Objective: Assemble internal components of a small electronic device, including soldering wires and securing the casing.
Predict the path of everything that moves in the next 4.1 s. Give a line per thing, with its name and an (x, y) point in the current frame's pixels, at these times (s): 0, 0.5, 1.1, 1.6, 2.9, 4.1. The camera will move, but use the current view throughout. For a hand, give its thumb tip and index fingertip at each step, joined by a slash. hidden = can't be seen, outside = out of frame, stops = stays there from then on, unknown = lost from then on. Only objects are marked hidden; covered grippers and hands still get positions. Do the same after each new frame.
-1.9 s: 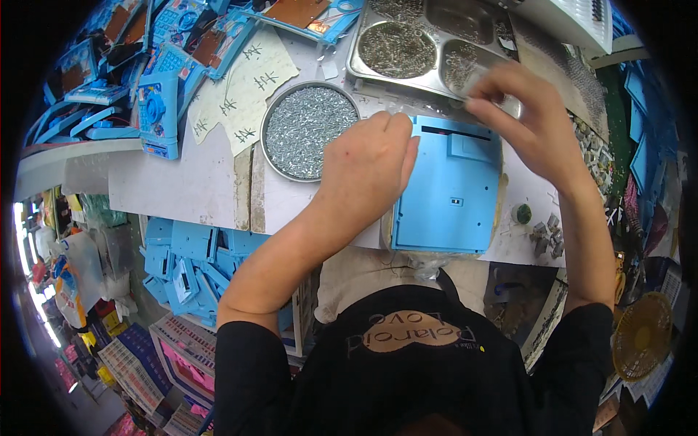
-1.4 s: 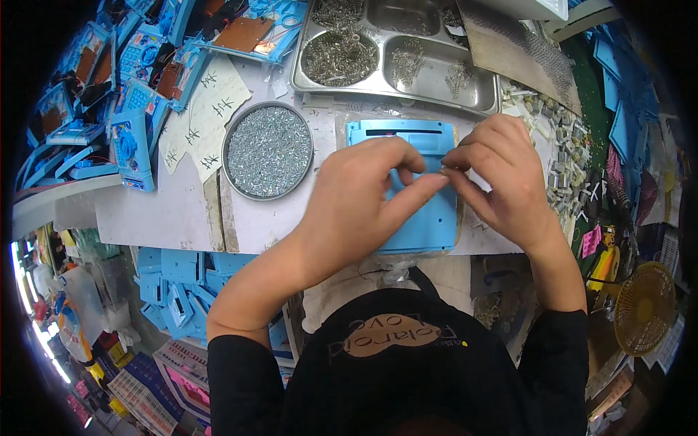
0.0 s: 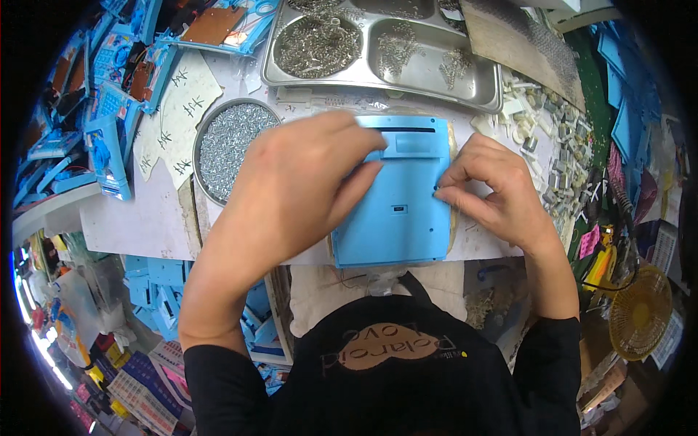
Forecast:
left hand: (366, 162)/(375, 145) (247, 184)/(249, 170) (351, 212)/(353, 200) (426, 227)/(422, 224) (432, 278)/(432, 280) (384, 236)/(391, 228)
right hand: (443, 195)/(453, 186) (444, 197)/(451, 188) (444, 209)/(450, 193) (441, 229)/(453, 215) (430, 290)/(449, 275) unknown

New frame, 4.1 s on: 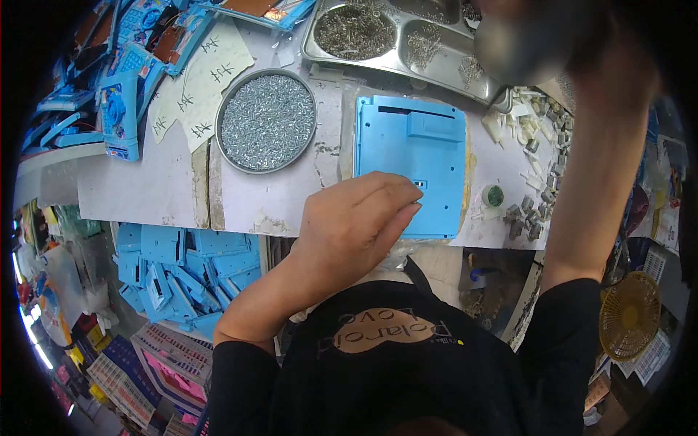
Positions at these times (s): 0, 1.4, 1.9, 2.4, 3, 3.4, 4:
gray electric screwdriver: hidden (590, 297) (588, 276) (590, 213) (576, 91) (603, 132) outside
left hand: (405, 207)/(413, 198) (329, 148)/(318, 148) (404, 214)/(392, 208) (406, 221)/(394, 211) (404, 223)/(392, 214) (404, 203)/(404, 194) (280, 128)/(270, 112)

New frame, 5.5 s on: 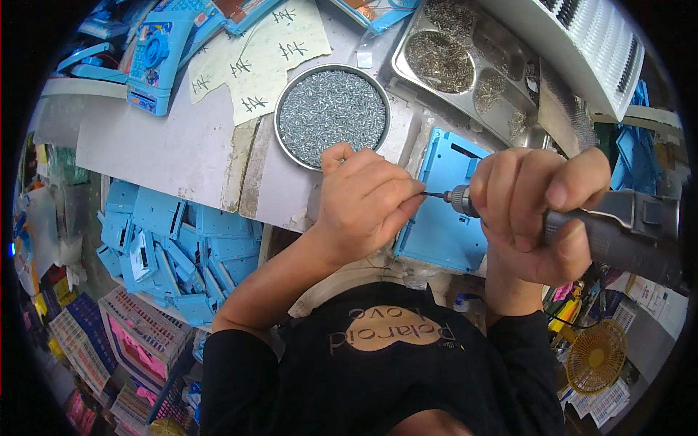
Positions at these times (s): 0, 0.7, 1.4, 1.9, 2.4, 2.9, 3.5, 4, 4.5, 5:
closed blue plastic toy casing: (447, 205) (447, 205) (447, 205) (447, 205) (447, 205) (447, 205) (460, 213) (172, 285) hidden hidden
gray electric screwdriver: (602, 229) (537, 313) (571, 327) (537, 346) (611, 320) (608, 258) (604, 282) (595, 236) (627, 216) (627, 151)
open blue toy casing with circuit board: (158, 62) (158, 62) (158, 62) (158, 62) (158, 62) (158, 62) (158, 62) (158, 62) (158, 62) (111, 75)
left hand: (411, 202)/(420, 190) (366, 156)/(351, 154) (405, 240)/(409, 234) (370, 236)/(397, 188) (450, 229)/(470, 214) (441, 229)/(461, 211) (434, 218)/(437, 191) (172, 306)/(160, 319) (139, 256)/(114, 265) (93, 104)/(83, 81)
right hand: (582, 242)/(560, 193) (411, 270)/(444, 247) (517, 351)/(532, 288) (435, 322)/(455, 299) (586, 311)/(597, 280) (569, 222)/(571, 208) (623, 310)/(630, 289) (629, 248)/(627, 234) (610, 216)/(611, 166) (604, 245)/(635, 230)

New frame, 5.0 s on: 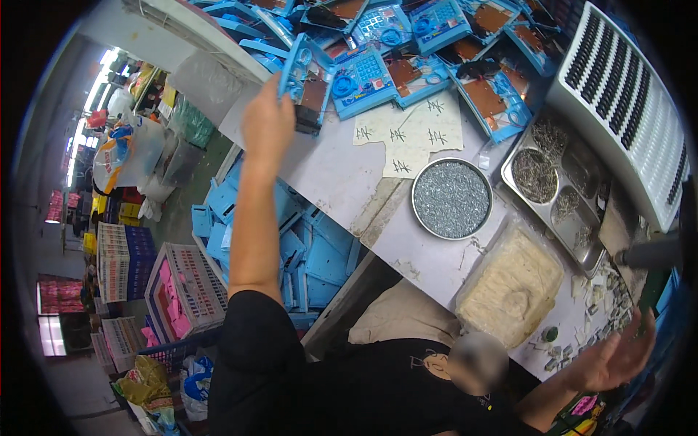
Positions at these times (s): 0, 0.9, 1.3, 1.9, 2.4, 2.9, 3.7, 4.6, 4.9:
open blue toy casing with circuit board: (306, 85) (516, 287) (516, 285) (517, 286) (519, 284) (509, 283) (514, 287) stops
small round black speaker: hidden hidden hidden hidden hidden hidden (544, 312) (512, 321) (512, 321)
white plastic button with stem: hidden hidden hidden hidden hidden hidden hidden (574, 282) (588, 311)
left hand: (285, 96)/(280, 72) (475, 336)/(489, 326) (480, 334)/(507, 318) (478, 343)/(487, 339) (434, 333)/(434, 328) (444, 311)/(456, 306) (449, 315)/(463, 308) (451, 316)/(465, 307) (569, 235)/(569, 231)
right hand: (622, 337)/(651, 325) (538, 306)/(549, 289) (540, 309)/(550, 294) (521, 330)/(529, 317) (465, 323)/(474, 310) (564, 291)/(573, 285) (543, 319)/(553, 309) (573, 289)/(578, 287) (583, 317)/(594, 304)

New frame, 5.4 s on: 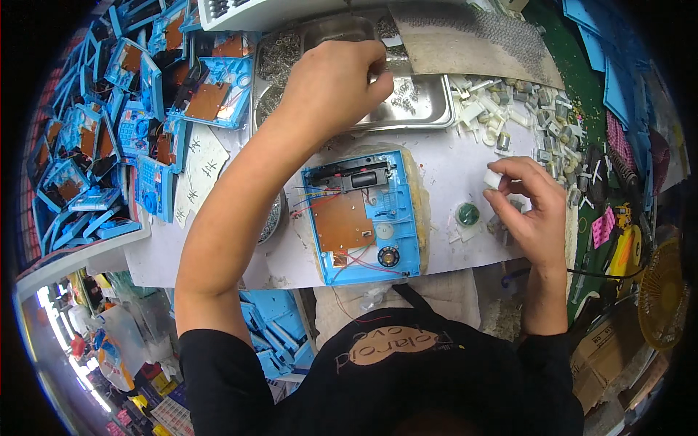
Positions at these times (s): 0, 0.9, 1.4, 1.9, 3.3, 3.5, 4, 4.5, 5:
white plastic button with stem: (493, 179) (470, 182) (481, 223) (401, 274) (392, 232) (382, 231) (398, 232) stops
gray plastic button with stem: hidden hidden hidden hidden hidden hidden hidden (447, 200) (523, 195)
left hand: (380, 78)/(367, 74) (378, 83)/(374, 76) (359, 184)/(364, 157) (357, 265)/(357, 252) (364, 230)/(358, 227) (363, 230)/(360, 228) (366, 240)/(365, 225) (439, 212)/(425, 211) (484, 109)/(472, 106)
right hand: (489, 193)/(492, 169) (468, 198)/(471, 170) (476, 237)/(490, 204) (411, 286)/(411, 269) (411, 239)/(407, 221) (403, 239)/(395, 221) (544, 158)/(548, 149) (454, 210)/(452, 191) (510, 218)/(519, 170)

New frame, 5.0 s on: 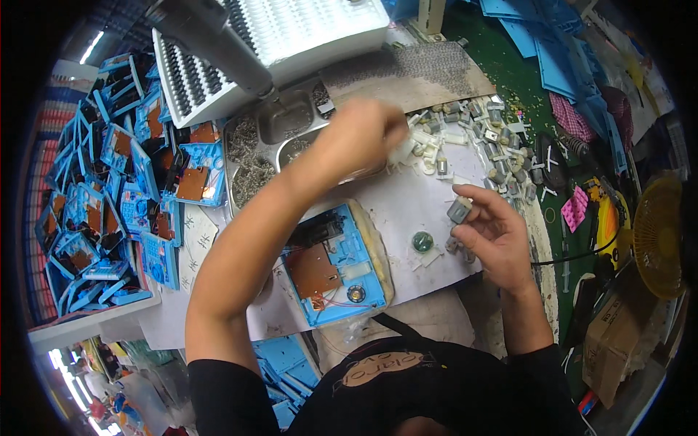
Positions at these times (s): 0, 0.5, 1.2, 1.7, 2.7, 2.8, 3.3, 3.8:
gray plastic button with stem: (460, 210) (467, 220) (429, 237) (378, 277) (366, 299) (366, 300) (372, 284) (360, 245)
left hand: (410, 145)/(403, 145) (431, 81)/(421, 76) (344, 268)/(350, 258) (366, 296)/(351, 273) (355, 301)/(346, 296) (356, 302)/(347, 297) (355, 297)/(344, 289) (343, 298)/(345, 285)
right hand: (452, 235)/(451, 189) (462, 239)/(463, 198) (440, 240)/(421, 220) (382, 294)/(364, 257) (374, 304)/(360, 289) (376, 305)/(360, 292) (388, 289)/(371, 279) (372, 250)/(364, 232)

